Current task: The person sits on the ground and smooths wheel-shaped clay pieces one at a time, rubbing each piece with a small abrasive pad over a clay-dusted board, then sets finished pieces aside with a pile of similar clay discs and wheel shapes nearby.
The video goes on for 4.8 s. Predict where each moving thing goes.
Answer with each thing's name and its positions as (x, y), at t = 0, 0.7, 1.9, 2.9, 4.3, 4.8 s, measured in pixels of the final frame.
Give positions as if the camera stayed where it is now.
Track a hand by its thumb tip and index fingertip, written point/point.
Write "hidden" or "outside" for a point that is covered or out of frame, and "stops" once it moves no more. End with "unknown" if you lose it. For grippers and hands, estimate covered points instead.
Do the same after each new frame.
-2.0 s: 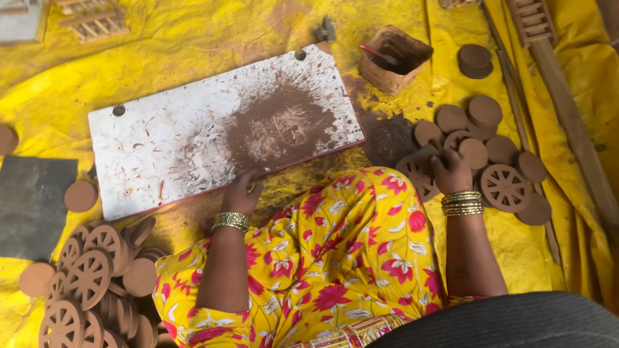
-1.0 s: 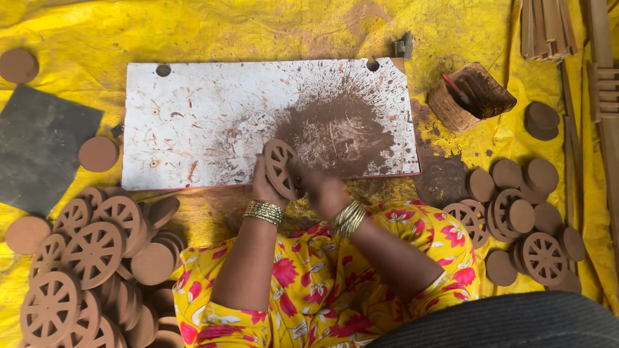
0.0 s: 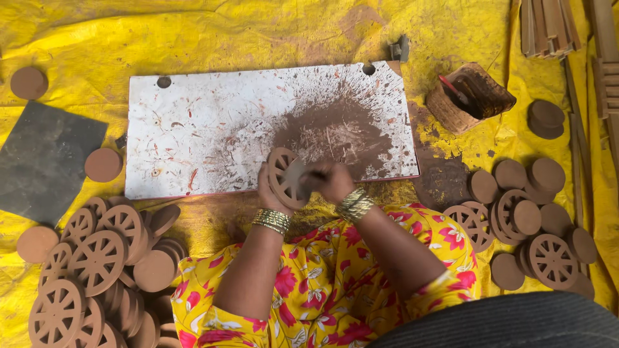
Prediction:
spoked clay wheel: (286, 178) (291, 176) (311, 185) (309, 177) (307, 172) (300, 172)
small grey sandpaper piece: (298, 180) (292, 183) (317, 176) (314, 173) (335, 165) (322, 171)
left hand: (260, 166)/(287, 160) (265, 160)/(291, 152) (290, 161)/(313, 159) (284, 156)/(311, 153) (281, 158)/(303, 151) (275, 160)/(296, 150)
right hand: (305, 180)/(302, 176) (304, 181)/(300, 176) (314, 176)/(312, 170) (324, 176)/(320, 171) (333, 174)/(332, 167) (324, 185)/(323, 176)

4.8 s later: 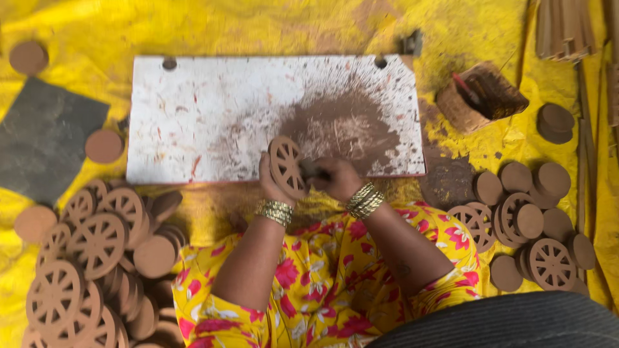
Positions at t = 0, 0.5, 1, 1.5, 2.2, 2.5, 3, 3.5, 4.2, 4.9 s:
spoked clay wheel: (287, 168) (288, 168) (288, 168) (299, 178) (281, 169) (297, 176) (296, 174) (294, 172) (290, 171) (290, 164)
small grey sandpaper piece: (310, 169) (303, 179) (284, 191) (306, 165) (288, 190) (315, 165) (314, 167) (316, 168) (306, 175) (298, 180)
left hand: (262, 154)/(285, 146) (260, 154)/(284, 147) (264, 151)/(293, 151) (281, 155)/(308, 154) (262, 155)/(280, 152) (280, 157)/(296, 155) (281, 155)/(297, 152) (280, 156)/(294, 151) (271, 153)/(290, 150) (275, 156)/(300, 155)
right hand: (311, 183)/(311, 174) (312, 182)/(304, 179) (304, 201)/(287, 183) (310, 173)/(302, 152) (297, 200)/(284, 182) (315, 171)/(310, 158) (313, 167)/(306, 156) (321, 171)/(312, 162) (307, 178)/(303, 173) (309, 184)/(302, 177)

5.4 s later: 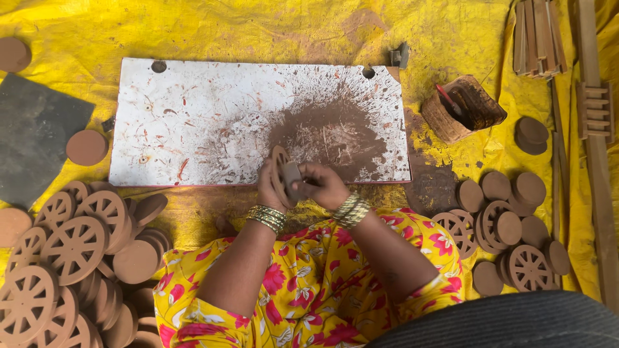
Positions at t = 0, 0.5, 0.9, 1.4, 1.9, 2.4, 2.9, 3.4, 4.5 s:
spoked clay wheel: (282, 176) (282, 174) (284, 177) (285, 177) (289, 164) (301, 175) (300, 169) (301, 178) (289, 173)
small grey sandpaper piece: (293, 181) (288, 187) (300, 173) (305, 173) (308, 163) (318, 153) (333, 146) (311, 169) (294, 163)
left hand: (267, 158)/(290, 158) (264, 159)/(288, 159) (265, 159)/(280, 155) (267, 161)/(282, 157) (256, 156)/(272, 153) (273, 162)/(303, 157) (273, 158)/(301, 156) (280, 168)/(301, 160) (274, 167)/(292, 157)
right hand: (299, 186)/(295, 179) (294, 194)/(292, 186) (300, 177)/(302, 172) (305, 176)/(310, 168) (308, 164)/(311, 158) (320, 154)/(320, 147) (326, 147)/(320, 140) (312, 168)/(311, 162) (302, 180)/(294, 157)

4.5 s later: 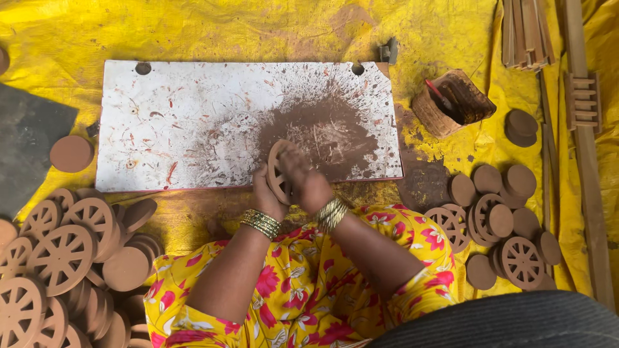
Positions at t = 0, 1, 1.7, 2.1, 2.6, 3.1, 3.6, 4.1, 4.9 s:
spoked clay wheel: (281, 172) (273, 177) (279, 182) (276, 180) (278, 183) (277, 181) (277, 189) (272, 190) (244, 167)
small grey sandpaper piece: (286, 162) hidden (295, 152) (295, 169) (295, 170) (294, 173) hidden hidden (254, 196)
left hand: (266, 167)/(284, 156) (244, 159)/(279, 157) (262, 165)/(281, 160) (255, 167)/(275, 157) (262, 165)/(281, 161) (264, 170)/(280, 166) (261, 154)/(287, 154) (262, 160)/(281, 158) (214, 154)/(231, 141)
right hand: (295, 179)/(286, 156) (277, 199)/(257, 181) (304, 167)/(296, 143) (299, 181)/(291, 156) (297, 183)/(291, 156) (287, 184)/(286, 156) (284, 183)/(274, 159) (278, 184)/(270, 163) (281, 202)/(258, 192)

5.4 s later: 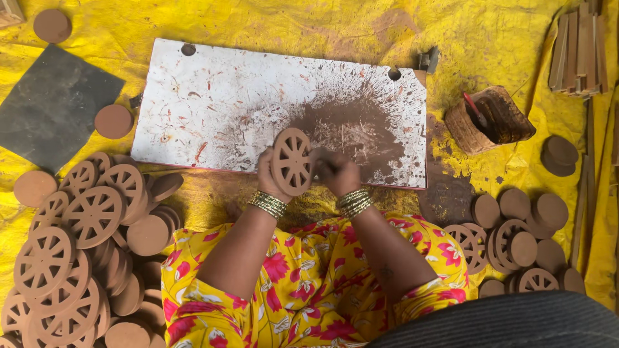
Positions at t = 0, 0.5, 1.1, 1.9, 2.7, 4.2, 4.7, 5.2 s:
spoked clay wheel: (293, 161) (291, 163) (291, 163) (291, 162) (310, 176) (284, 160) (276, 157) (278, 159)
small grey sandpaper piece: (320, 160) (301, 174) (294, 179) (305, 172) (314, 170) (305, 181) (290, 182) (273, 183)
left hand: (266, 148)/(291, 141) (269, 149)/(291, 143) (270, 149)/(292, 145) (272, 150)/(294, 146) (288, 161)/(311, 158) (261, 152)/(277, 141) (249, 147)/(267, 137) (254, 140)/(271, 133)
right hand: (318, 163)/(317, 159) (305, 181)/(298, 163) (302, 178)/(293, 165) (308, 187)/(301, 165) (314, 180)/(308, 159) (310, 189)/(296, 178) (291, 206)/(273, 188) (291, 198)/(274, 184)

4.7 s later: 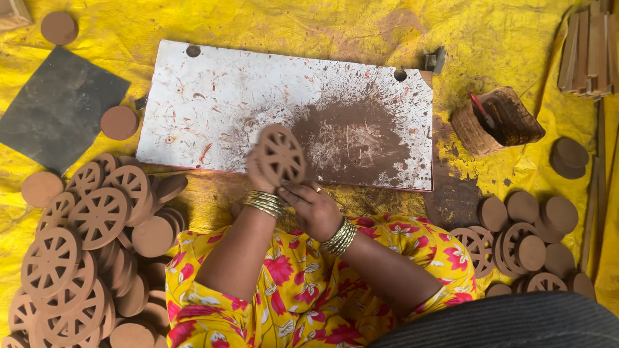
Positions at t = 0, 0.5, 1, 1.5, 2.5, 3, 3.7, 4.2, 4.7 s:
spoked clay wheel: (281, 156) (284, 158) (287, 161) (300, 167) (309, 171) (308, 174) (315, 179) (312, 176) (308, 173)
small grey sandpaper piece: (296, 182) (279, 182) (295, 182) (308, 182) (327, 164) (335, 166) (326, 157) (336, 159) (337, 158)
left hand: (255, 146)/(273, 136) (260, 139)/(276, 132) (262, 143)/(284, 136) (282, 150)/(304, 147) (291, 156)/(312, 154) (291, 158)/(308, 156) (300, 161)/(317, 156) (297, 159)/(315, 159) (293, 154)/(311, 153)
right hand: (297, 206)/(279, 188) (296, 198)/(280, 184) (287, 210)/(276, 202) (309, 186)/(307, 183) (319, 176)/(322, 174) (329, 175)/(331, 170) (324, 165)/(326, 160) (332, 166)/(333, 160) (332, 165)/(332, 158)

